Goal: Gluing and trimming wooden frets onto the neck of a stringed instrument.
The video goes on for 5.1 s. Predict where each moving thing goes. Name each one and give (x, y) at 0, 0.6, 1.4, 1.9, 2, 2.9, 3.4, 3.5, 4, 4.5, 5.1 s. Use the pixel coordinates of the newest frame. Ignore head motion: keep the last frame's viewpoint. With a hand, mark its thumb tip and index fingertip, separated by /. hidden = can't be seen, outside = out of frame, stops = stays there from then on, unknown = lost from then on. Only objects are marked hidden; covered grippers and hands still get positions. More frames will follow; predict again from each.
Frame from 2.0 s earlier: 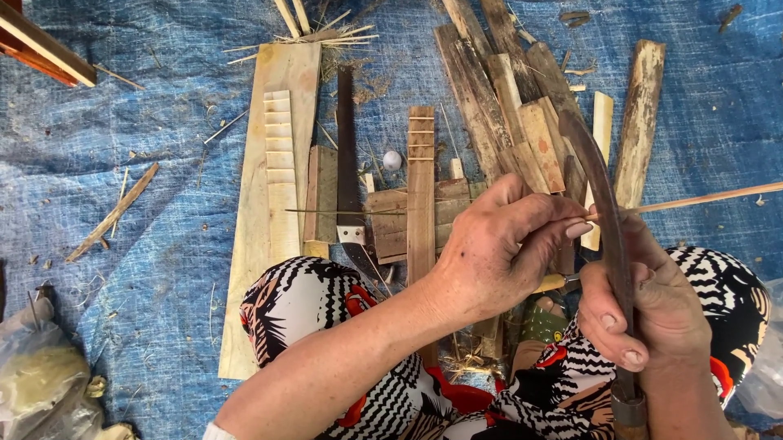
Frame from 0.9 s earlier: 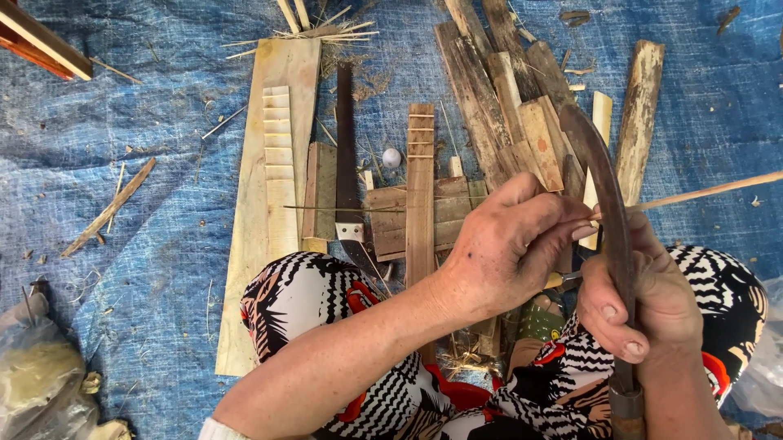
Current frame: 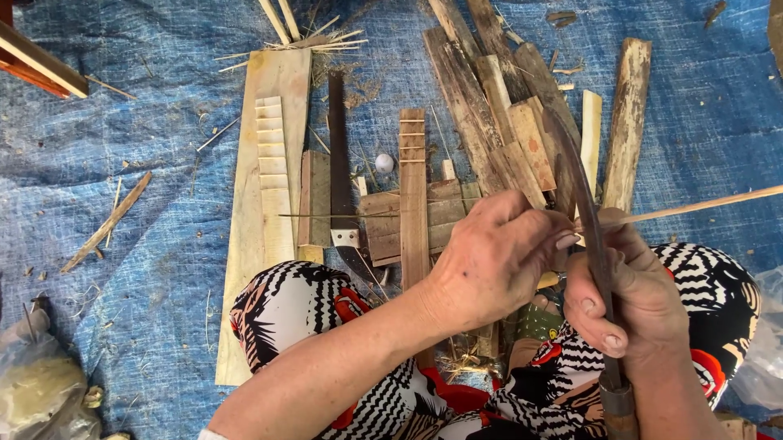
curved knife with wooden handle: (601, 271) (589, 288) (494, 324) (486, 335) stops
long thin bamboo strip: (679, 210) (701, 184) (545, 55) (687, 116) (694, 121) (642, 196) (648, 208) (649, 213) (700, 188) (518, 149) (502, 147)
left hand: (558, 241)/(565, 228) (546, 231)/(547, 233) (453, 147)/(469, 136) (472, 158)/(491, 134) (476, 156)/(496, 138) (509, 221)/(520, 216) (513, 229)/(522, 235) (518, 232)/(526, 237) (505, 178)/(517, 173) (500, 159)/(509, 136) (499, 159)/(505, 141)
right hand: (613, 255)/(596, 222) (592, 243)/(565, 218) (478, 312)/(477, 308) (543, 159)/(544, 135) (539, 138)/(537, 120) (570, 213)/(559, 225) (570, 229)/(556, 244) (575, 231)/(557, 246) (561, 176)/(549, 174) (520, 174)/(526, 149) (503, 178)/(508, 158)

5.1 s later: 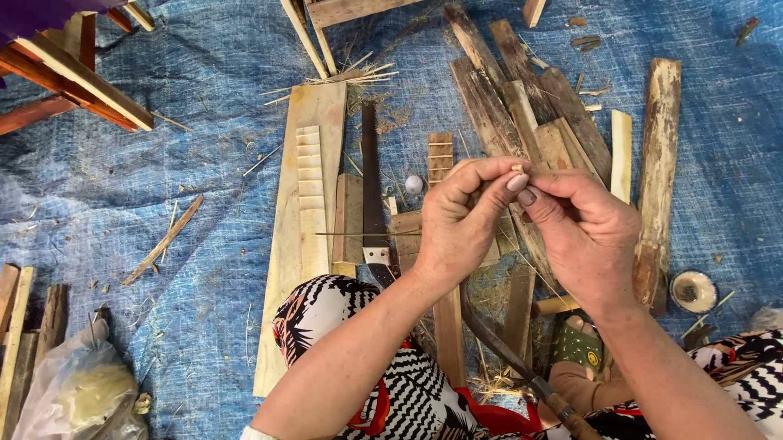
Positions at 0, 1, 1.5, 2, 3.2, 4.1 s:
curved knife with wooden handle: (508, 356) (508, 356) (508, 356) (508, 356) (603, 355) (595, 331)
long thin bamboo strip: (520, 172) (514, 183) (534, 217) (516, 236) (576, 116) (627, 233)
left hand: (517, 183)/(522, 167) (494, 163)/(499, 151) (516, 205)/(524, 195) (501, 236)/(507, 240) (494, 208)/(499, 208) (527, 281)/(534, 281)
right hand: (522, 201)/(526, 182) (526, 207)/(522, 188) (539, 236)/(533, 239) (539, 251)/(526, 227) (604, 356)/(581, 350) (620, 333)/(548, 260)

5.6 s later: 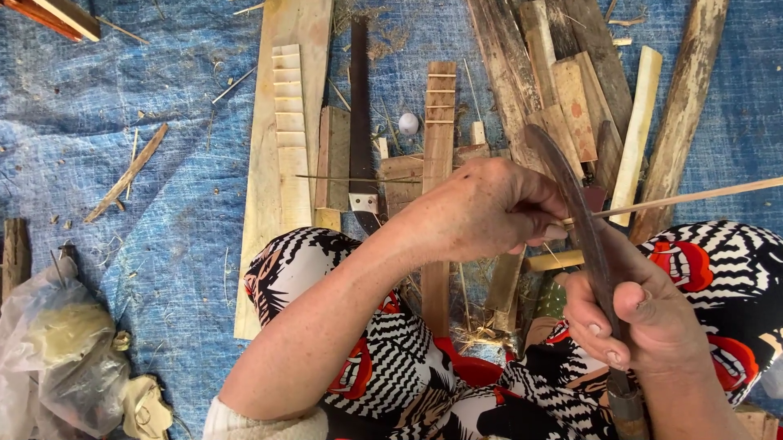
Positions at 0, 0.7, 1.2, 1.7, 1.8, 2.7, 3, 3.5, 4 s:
curved knife with wooden handle: (602, 287) (602, 285) (603, 286) (602, 286) (601, 286) (603, 287) (626, 282) (619, 285) (614, 286)
long thin bamboo strip: (673, 200) (670, 204) (667, 205) (664, 206) (664, 206) (685, 199) (674, 208) (698, 214) (697, 215)
left hand: (545, 230)/(561, 225) (547, 233)/(565, 228) (545, 235)/(568, 229) (541, 232)/(566, 227) (543, 234)/(566, 227) (546, 230)/(558, 208) (554, 240)/(541, 203) (581, 234)/(576, 207) (569, 233)/(569, 225)
right hand: (636, 286)/(570, 211) (637, 286)/(574, 213) (637, 286)/(573, 211) (632, 287)/(571, 211) (629, 288)/(572, 210) (626, 272)/(590, 215) (651, 275)/(614, 216) (645, 282)/(602, 221) (644, 288)/(607, 227)

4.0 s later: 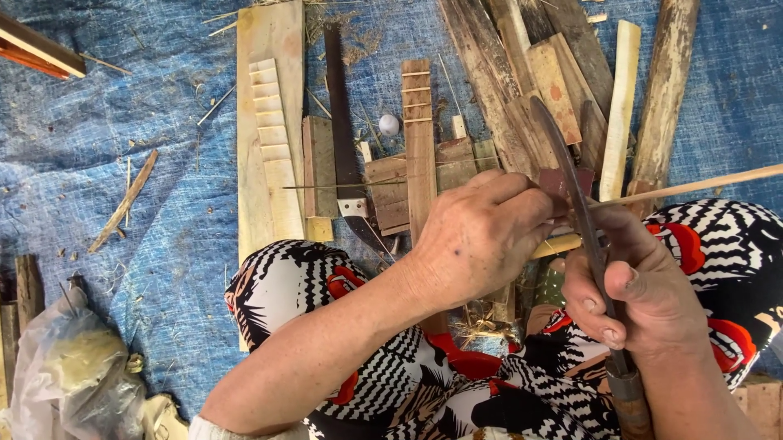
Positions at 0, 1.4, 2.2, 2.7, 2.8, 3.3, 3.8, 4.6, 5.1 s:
curved knife with wooden handle: (598, 269) (587, 267) (586, 269) (594, 268) (580, 269) (584, 266) (597, 269) stops
long thin bamboo strip: (670, 191) (658, 205) (653, 217) (653, 195) (653, 199) (645, 209) stops
left hand: (547, 220)/(546, 212) (546, 233)/(560, 221) (539, 243)/(550, 233) (548, 253)/(549, 241) (547, 235)/(543, 227) (538, 234)/(539, 216) (548, 241)/(539, 221) (551, 247)/(545, 224) (549, 247)/(548, 224)
right hand: (623, 270)/(586, 211) (610, 270)/(584, 222) (612, 274)/(585, 230) (614, 263)/(584, 227) (607, 261)/(575, 221) (614, 274)/(572, 218) (635, 290)/(567, 213) (632, 288)/(574, 222) (627, 288)/(570, 222)

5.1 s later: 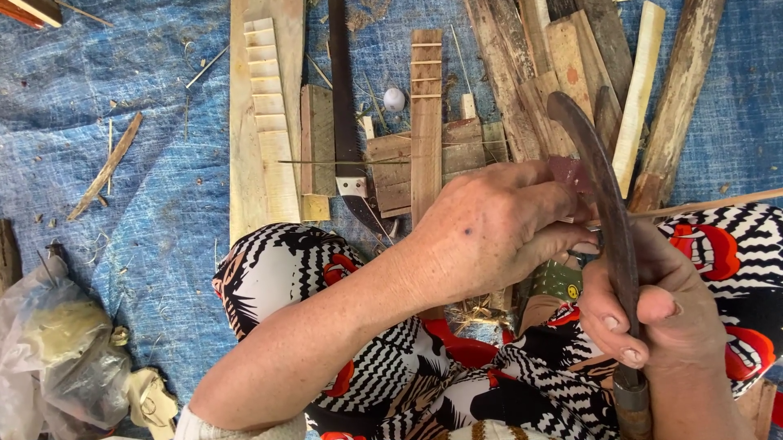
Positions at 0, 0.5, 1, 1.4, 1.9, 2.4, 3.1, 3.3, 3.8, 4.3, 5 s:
curved knife with wooden handle: (623, 269) (621, 269) (612, 271) (618, 268) (614, 269) (617, 267) (618, 271) (630, 279) (542, 311) (512, 295) (512, 295)
long thin bamboo strip: (685, 209) (688, 210) (691, 217) (689, 212) (699, 220) (691, 221) (697, 214) (603, 143) (559, 44) (602, 120) (675, 179)
left hand: (577, 244)/(578, 219) (575, 239)/(578, 218) (564, 233)/(561, 231) (573, 228)/(569, 222) (567, 232)/(571, 226) (564, 231)/(567, 219) (554, 227)/(563, 224) (482, 181)/(482, 198) (468, 97)/(479, 105) (514, 142)/(514, 135) (543, 204)/(560, 201)
right hand: (663, 294)/(601, 217) (657, 294)/(604, 225) (642, 288)/(605, 230) (651, 283)/(609, 215) (646, 283)/(607, 231) (651, 276)/(609, 215) (652, 270)/(588, 207) (672, 297)/(567, 204) (499, 269)/(502, 257) (543, 211)/(546, 195) (589, 204)/(574, 193)

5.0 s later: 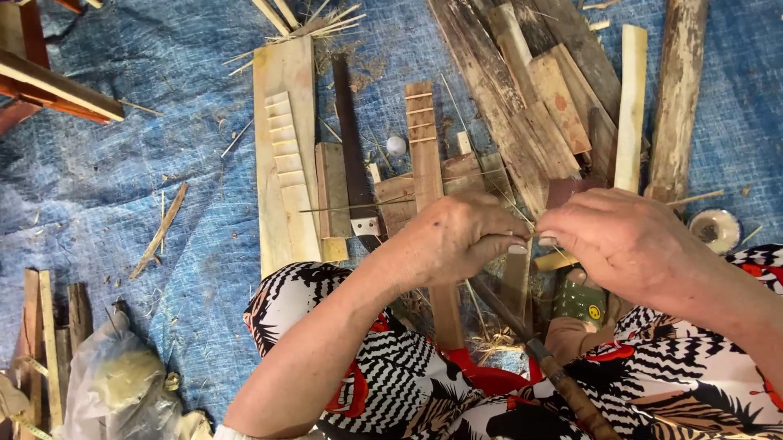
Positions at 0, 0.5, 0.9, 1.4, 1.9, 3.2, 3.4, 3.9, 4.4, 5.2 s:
curved knife with wooden handle: (519, 328) (519, 328) (519, 328) (519, 328) (519, 328) (521, 323) (542, 333) (668, 334) (578, 270) (557, 262)
long thin bamboo strip: (624, 214) (544, 263) (546, 268) (628, 220) (624, 213) (611, 106) (599, 87) (620, 73) (639, 150) (615, 165)
left hand: (509, 248)/(523, 243) (523, 272)/(538, 268) (524, 276)/(538, 272) (517, 239)/(529, 235) (516, 225)/(524, 211) (493, 188)/(514, 180) (483, 184)/(499, 173) (491, 169)/(504, 170) (509, 206)/(518, 209) (513, 211)/(524, 211)
right hand: (560, 240)/(544, 232) (573, 262)/(552, 271) (578, 269)/(555, 276) (564, 235)/(550, 230) (564, 225)/(549, 217) (494, 304)/(491, 263) (507, 305)/(505, 282) (684, 353)/(585, 313) (626, 253)/(537, 186) (600, 253)/(535, 187)

